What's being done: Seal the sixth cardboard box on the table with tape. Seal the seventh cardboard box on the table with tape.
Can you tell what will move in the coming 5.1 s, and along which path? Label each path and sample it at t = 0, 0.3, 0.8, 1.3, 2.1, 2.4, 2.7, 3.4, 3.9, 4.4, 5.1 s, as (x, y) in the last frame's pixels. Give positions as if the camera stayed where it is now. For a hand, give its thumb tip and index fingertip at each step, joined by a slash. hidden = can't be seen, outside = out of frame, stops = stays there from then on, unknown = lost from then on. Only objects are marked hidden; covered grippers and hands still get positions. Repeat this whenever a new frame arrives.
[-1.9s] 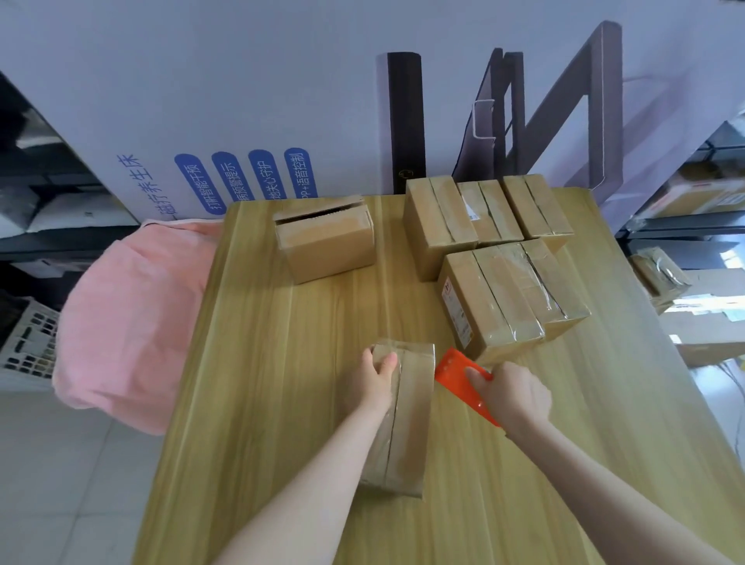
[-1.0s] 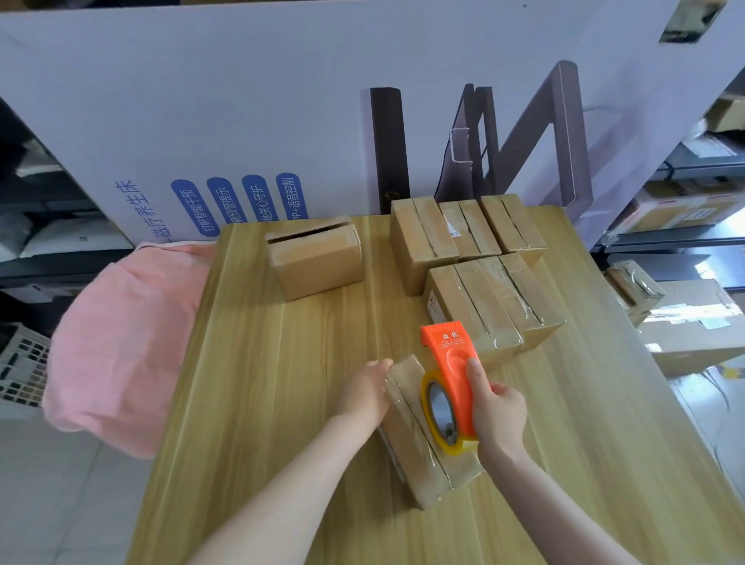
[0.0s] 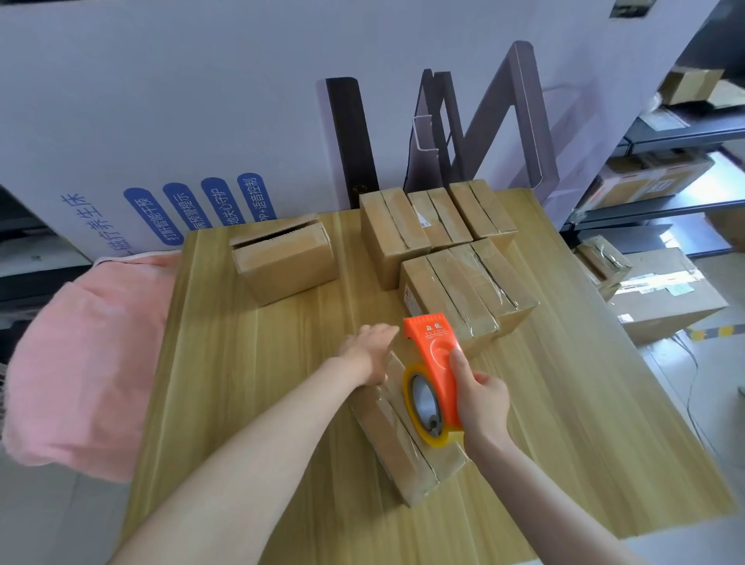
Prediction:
orange tape dispenser with tape roll: (433, 377) (431, 378) (429, 378) (426, 378) (466, 350) (471, 335) (471, 327) (398, 309) (392, 330) (390, 367) (412, 403)
small cardboard box with label: (403, 437) (401, 436) (400, 432) (402, 432) (385, 350) (393, 319) (393, 305) stops
small cardboard box with label: (285, 260) (285, 260) (285, 260) (285, 260) (285, 260) (285, 260) (285, 260) (289, 260) (277, 307) (337, 443) (334, 448)
left hand: (385, 374)/(394, 330) (383, 373)/(381, 372) (363, 384)/(331, 375) (352, 378)/(345, 363) (366, 348)/(340, 339) (379, 319)/(355, 314) (381, 304)/(357, 301) (282, 219)/(268, 202) (275, 284)/(270, 270) (349, 418)/(343, 401) (352, 343)/(366, 360)
right hand: (456, 349)/(451, 392) (453, 349)/(447, 385) (451, 349)/(446, 388) (446, 349)/(444, 389) (484, 323)/(474, 360) (490, 310)/(479, 346) (492, 303)/(481, 339) (422, 290)/(411, 327) (414, 309)/(404, 341) (408, 345)/(408, 383) (426, 386)/(423, 404)

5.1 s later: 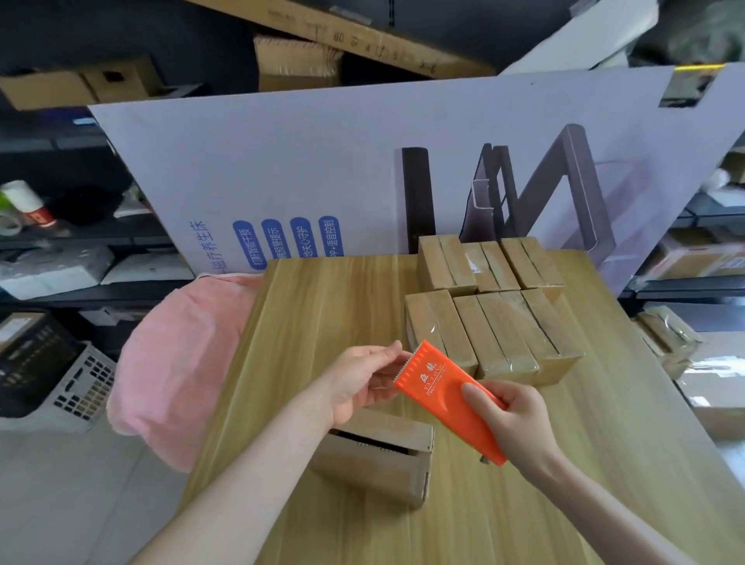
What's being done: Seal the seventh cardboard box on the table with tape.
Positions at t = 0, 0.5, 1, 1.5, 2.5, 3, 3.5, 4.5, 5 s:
orange tape dispenser with tape roll: (449, 401) (404, 394) (423, 424) (427, 450) (421, 446) (422, 446) (501, 469) (463, 463) (456, 415)
small cardboard box with label: (375, 457) (375, 457) (375, 457) (375, 457) (373, 450) (374, 450) (376, 449) (373, 447) (347, 453)
left hand: (404, 343)/(414, 361) (372, 361)/(368, 355) (287, 359)/(294, 348) (295, 414)/(293, 408) (324, 428)/(326, 438) (378, 409)/(378, 421) (380, 409)/(376, 422) (399, 425)/(380, 420) (343, 412)/(327, 407)
right hand: (462, 387)/(458, 402) (417, 382)/(412, 394) (425, 409)/(437, 432) (416, 427)/(449, 446) (415, 425)/(446, 436) (419, 429)/(450, 442) (497, 452)/(521, 470) (461, 441)/(482, 461) (470, 400)/(474, 435)

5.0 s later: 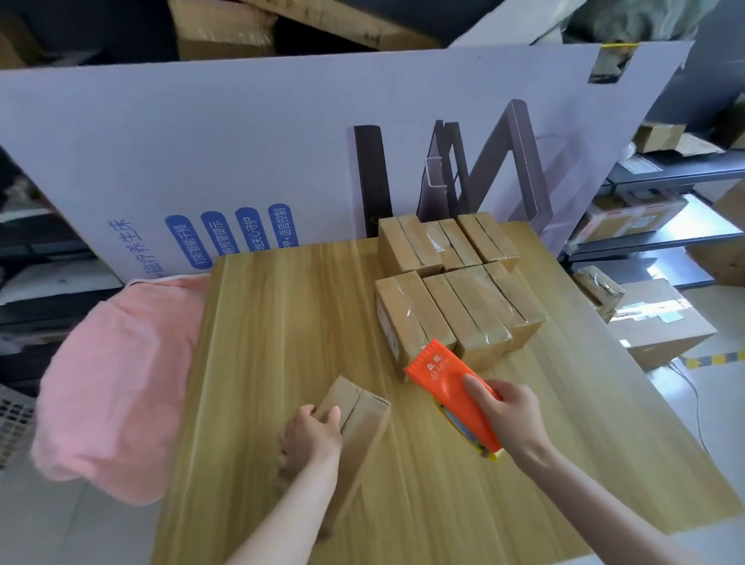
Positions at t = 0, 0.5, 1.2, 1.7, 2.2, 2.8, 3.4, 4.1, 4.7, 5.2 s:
orange tape dispenser with tape roll: (454, 396) (428, 383) (405, 384) (468, 428) (433, 423) (411, 409) (412, 399) (432, 390) (416, 413) (407, 414)
small cardboard box with label: (341, 452) (334, 470) (334, 470) (334, 470) (334, 470) (338, 473) (347, 471) (367, 461) (385, 469) (380, 473)
left hand: (330, 411)/(312, 408) (371, 334)/(388, 353) (353, 343)/(358, 343) (313, 362)/(311, 368) (321, 382)/(321, 393) (329, 394)/(329, 420) (330, 395)/(331, 425) (321, 401)/(330, 421) (356, 423)/(348, 397) (359, 419)/(375, 387)
right hand: (466, 380)/(473, 413) (446, 372)/(441, 387) (411, 375)/(425, 392) (467, 410)/(484, 429) (433, 405)/(458, 421) (412, 390)/(435, 402) (411, 379)/(413, 390) (432, 369)/(453, 394) (431, 384)/(436, 420) (420, 390)/(434, 429)

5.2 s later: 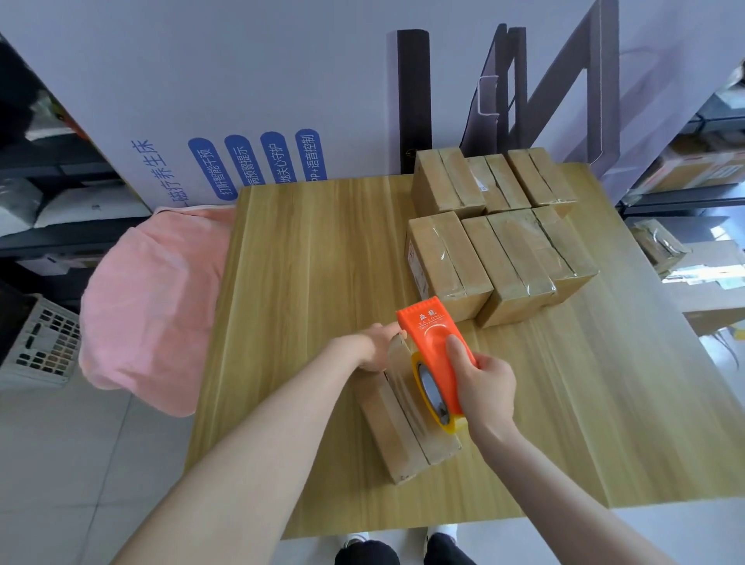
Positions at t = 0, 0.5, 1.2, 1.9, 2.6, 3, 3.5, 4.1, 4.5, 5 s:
orange tape dispenser with tape roll: (436, 360) (444, 359) (481, 346) (462, 344) (437, 343) (433, 341) (434, 341) (436, 343) (435, 342) (442, 341)
small cardboard box with label: (403, 414) (405, 408) (381, 365) (380, 371) (382, 368) (381, 367) (380, 365) (383, 366) (383, 365) (391, 367)
left hand: (383, 360)/(401, 330) (383, 364)/(396, 335) (331, 345)/(322, 325) (336, 394)/(315, 382) (332, 389)/(316, 401) (335, 384)/(325, 388) (342, 334)/(333, 330) (337, 333)/(324, 333) (335, 330)/(345, 328) (395, 349)/(392, 331)
right hand: (453, 336)/(464, 377) (461, 330)/(460, 371) (507, 325)/(496, 362) (485, 322)/(478, 366) (450, 313)/(455, 356) (445, 312)/(457, 350) (447, 313)/(456, 352) (450, 315)/(455, 356) (449, 316)/(455, 357) (461, 316)/(461, 359)

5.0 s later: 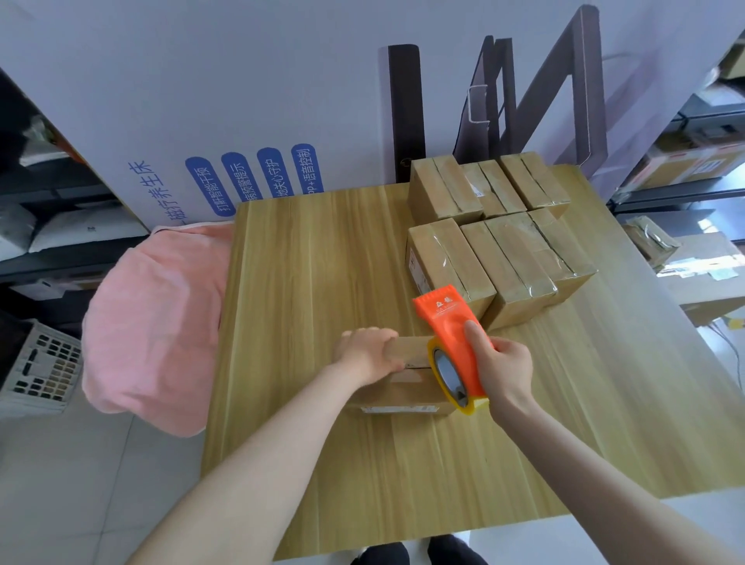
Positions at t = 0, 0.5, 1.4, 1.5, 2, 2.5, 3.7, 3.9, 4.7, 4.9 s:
orange tape dispenser with tape roll: (452, 347) (460, 354) (461, 368) (461, 367) (446, 367) (502, 407) (478, 365) stops
small cardboard box with label: (403, 376) (380, 413) (380, 413) (380, 413) (380, 413) (380, 413) (398, 415) (402, 417) (425, 426) (427, 425)
left hand: (404, 357)/(399, 340) (391, 303)/(408, 328) (417, 335)/(416, 333) (414, 333)/(417, 333) (393, 336)/(401, 328) (388, 317)/(390, 318) (392, 340)/(378, 337) (389, 340)/(379, 349) (398, 385)/(414, 352) (410, 376)/(425, 343)
right hand: (469, 322)/(471, 364) (473, 336)/(470, 357) (473, 352)/(473, 372) (473, 350)/(473, 371) (455, 357)/(460, 378) (506, 390)/(518, 415) (475, 348)/(474, 354) (480, 350)/(487, 357) (503, 347)/(490, 384) (504, 346)/(490, 385)

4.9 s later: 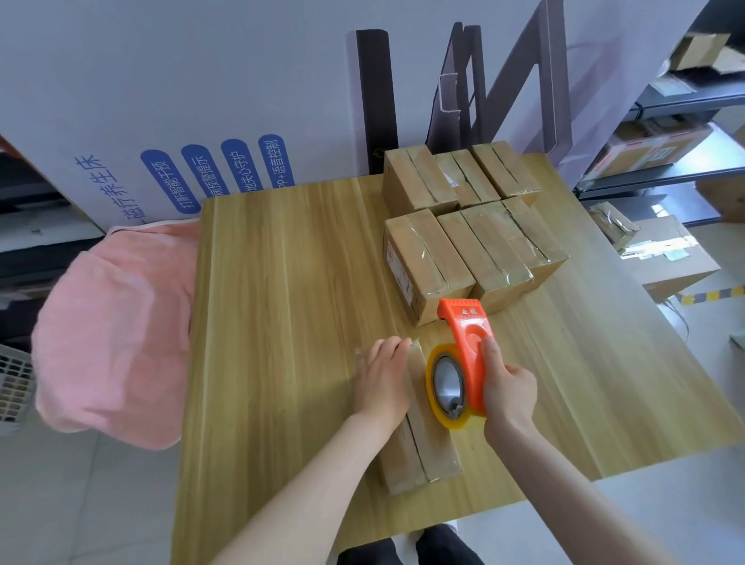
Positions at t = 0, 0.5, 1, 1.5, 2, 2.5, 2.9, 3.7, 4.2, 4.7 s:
orange tape dispenser with tape roll: (461, 360) (452, 361) (449, 361) (488, 359) (518, 363) (512, 373) (508, 368) (491, 351) (494, 274) (498, 260)
small cardboard box with label: (414, 419) (410, 425) (406, 419) (392, 394) (399, 380) (396, 377) (392, 368) (359, 258) (353, 199) (390, 174)
left hand: (394, 371)/(408, 336) (413, 351)/(422, 343) (359, 351)/(371, 351) (321, 354)/(327, 358) (417, 380)/(425, 354) (423, 448)/(435, 364) (408, 434)/(428, 362) (336, 295)/(374, 261) (331, 238)/(360, 206) (360, 218)/(391, 187)
right hand: (487, 335)/(475, 374) (477, 335)/(464, 374) (475, 337)/(460, 375) (514, 339)/(497, 376) (551, 346)/(530, 377) (544, 353)/(523, 382) (540, 349)/(518, 381) (521, 328)/(498, 364) (522, 255)/(517, 290) (520, 244)/(519, 274)

